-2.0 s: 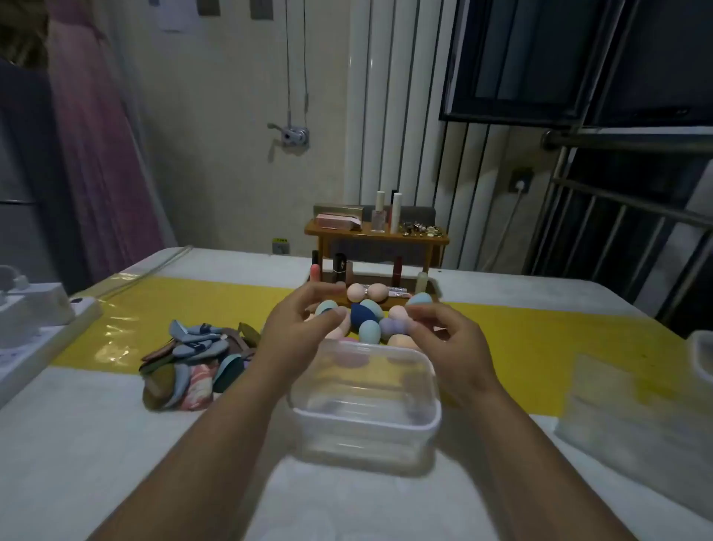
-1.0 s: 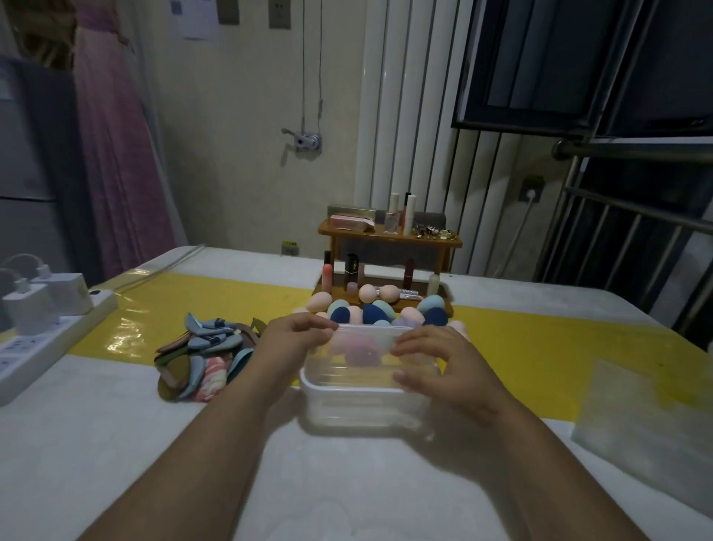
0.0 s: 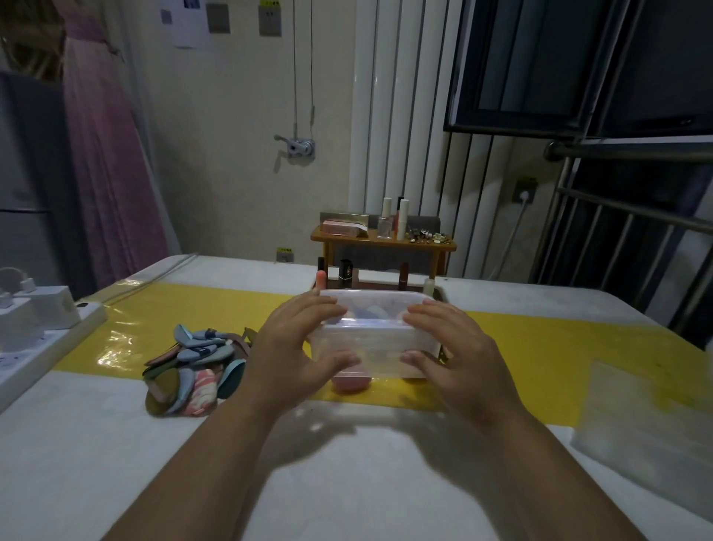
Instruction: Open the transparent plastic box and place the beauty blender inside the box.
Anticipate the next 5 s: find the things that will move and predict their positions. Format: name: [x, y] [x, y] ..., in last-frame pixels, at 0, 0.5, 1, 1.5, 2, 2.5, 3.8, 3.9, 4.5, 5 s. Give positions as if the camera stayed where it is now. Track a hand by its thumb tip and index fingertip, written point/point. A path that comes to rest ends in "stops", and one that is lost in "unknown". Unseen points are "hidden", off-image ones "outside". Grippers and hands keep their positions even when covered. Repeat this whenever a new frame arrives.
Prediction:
transparent plastic box with hinged lid: [373, 335] [375, 329] [377, 330] [379, 327] [379, 329] [382, 345] [381, 379] [378, 384] [369, 387] [370, 391]
left hand: [358, 352]/[345, 307] [361, 335]/[338, 304] [362, 334]/[334, 303] [363, 332]/[335, 301] [368, 335]/[337, 300] [362, 323]/[339, 299] [322, 338]/[319, 327] [320, 354]/[326, 339] [320, 353]/[330, 323] [327, 343]/[331, 308]
right hand: [402, 354]/[403, 314] [413, 340]/[412, 303] [413, 336]/[414, 300] [413, 331]/[413, 297] [415, 330]/[416, 298] [413, 326]/[415, 296] [444, 310]/[436, 306] [443, 309]/[435, 308] [435, 327]/[446, 333] [415, 351]/[422, 321]

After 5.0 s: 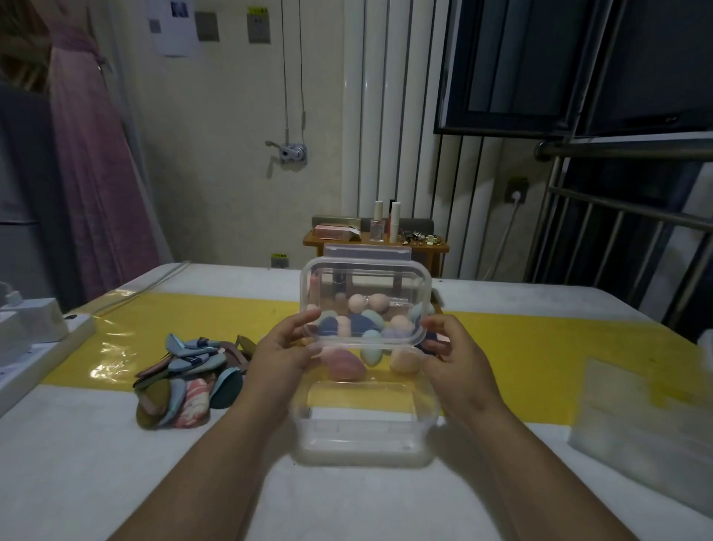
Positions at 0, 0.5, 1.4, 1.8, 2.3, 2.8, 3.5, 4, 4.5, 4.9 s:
peach beauty blender: [407, 359] [407, 359] [410, 365] [421, 316] [313, 388] stops
pale pink beauty blender: hidden hidden hidden hidden [450, 351] [450, 351] [450, 351] [449, 345] [448, 340] [382, 321]
left hand: [320, 349]/[324, 313] [316, 360]/[318, 309] [302, 365]/[307, 310] [299, 362]/[312, 311] [298, 362]/[314, 310] [297, 362]/[313, 312] [299, 362]/[316, 310] [295, 362]/[311, 310] stops
right hand: [409, 354]/[415, 324] [407, 353]/[409, 324] [410, 361]/[409, 355] [415, 320]/[427, 305] [319, 376]/[318, 363] [321, 381]/[320, 376] [374, 336]/[360, 333] [450, 357]/[462, 317] [450, 337]/[458, 330] [381, 322]/[397, 315]

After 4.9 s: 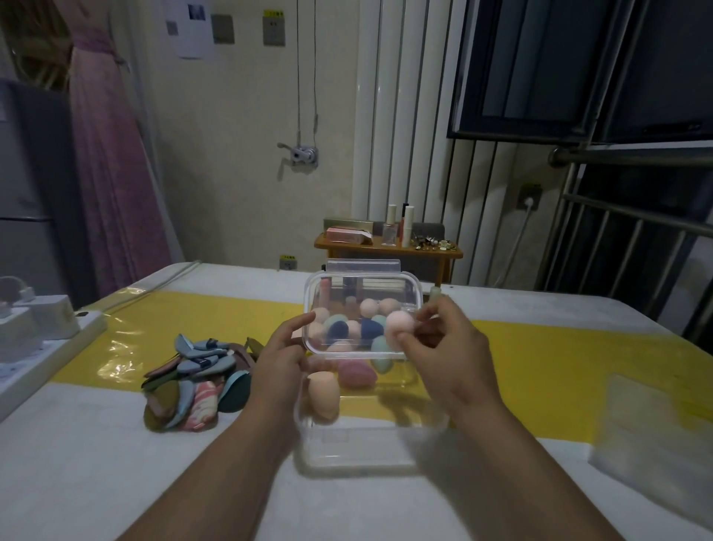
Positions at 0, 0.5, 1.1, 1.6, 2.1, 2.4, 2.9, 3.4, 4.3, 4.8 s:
pale pink beauty blender: [399, 328] [356, 387] [352, 392] stops
navy blue beauty blender: [437, 354] [437, 354] [437, 354] [437, 354] [437, 354] [437, 354] [445, 355] [442, 365] [387, 369] [382, 382]
right hand: [396, 328]/[413, 322] [358, 375]/[367, 381] [363, 386]/[353, 378] [388, 346]/[382, 346] [438, 351]/[436, 345] [439, 358]/[440, 338] [431, 362]/[439, 342] [438, 368]/[438, 349] [388, 374]/[383, 340] [385, 383]/[382, 364]

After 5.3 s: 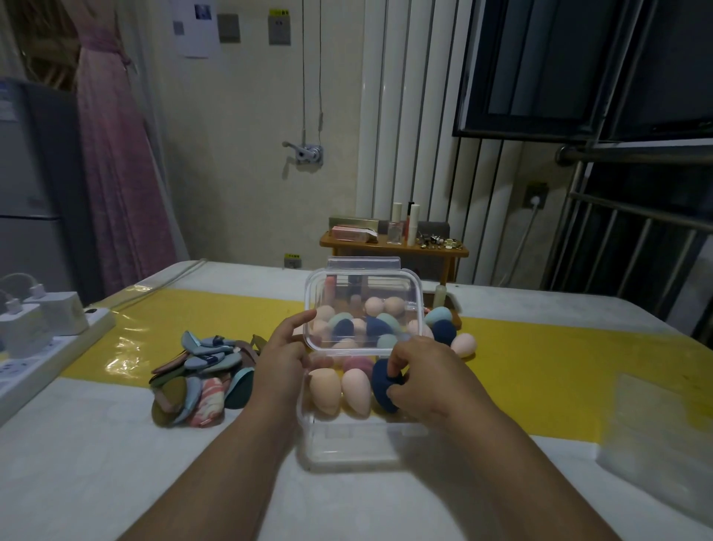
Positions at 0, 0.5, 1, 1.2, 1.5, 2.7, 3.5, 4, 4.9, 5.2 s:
pale pink beauty blender: [463, 346] [463, 346] hidden hidden hidden [457, 366] [416, 369] hidden hidden hidden
right hand: [392, 385]/[387, 371] [389, 384]/[382, 365] [414, 350]/[397, 338] [441, 343]/[426, 329] [446, 366]/[442, 326] [447, 362]/[467, 362] [412, 362]/[401, 355] [411, 366]/[406, 359] [398, 375]/[404, 369] [407, 380]/[403, 365]

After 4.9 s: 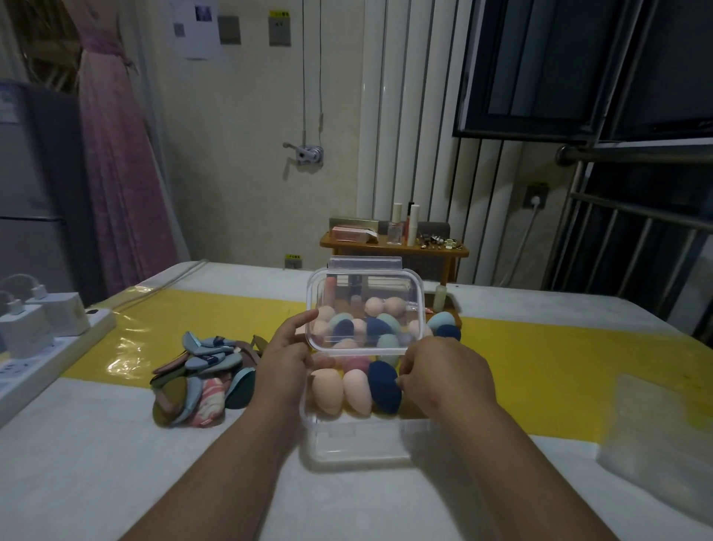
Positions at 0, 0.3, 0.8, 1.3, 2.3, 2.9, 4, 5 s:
navy blue beauty blender: [384, 387] [384, 387] [384, 387] [384, 387] [384, 387] [384, 387] [372, 386] [358, 380]
pale pink beauty blender: hidden hidden [400, 387] [384, 388] [407, 388] [406, 389] hidden hidden
right hand: [398, 375]/[404, 369] [406, 380]/[403, 365] [400, 375]/[402, 361] [381, 380]/[369, 373] [416, 379]/[428, 365] [412, 382]/[403, 359] [376, 386]/[364, 377] [366, 381]/[367, 369]

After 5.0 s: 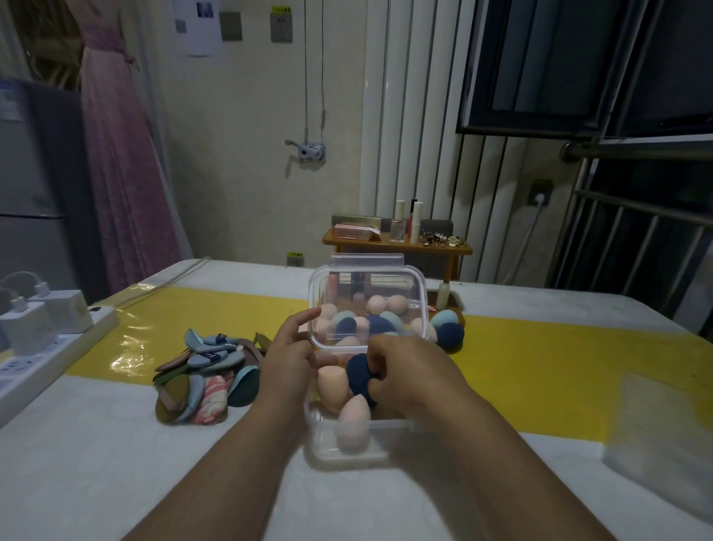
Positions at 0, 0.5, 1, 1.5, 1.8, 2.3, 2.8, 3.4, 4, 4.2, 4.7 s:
pale pink beauty blender: [353, 423] [353, 423] [353, 423] [353, 423] [355, 427] [378, 348] [390, 375] [390, 388] stops
right hand: [369, 379]/[370, 367] [375, 383]/[363, 368] [355, 408]/[333, 398] [355, 406]/[336, 401] [356, 411]/[333, 405] [379, 353]/[369, 319] [391, 365]/[390, 353] [394, 373]/[394, 361] [383, 375]/[378, 356] [386, 386]/[380, 363] [391, 380]/[391, 364]

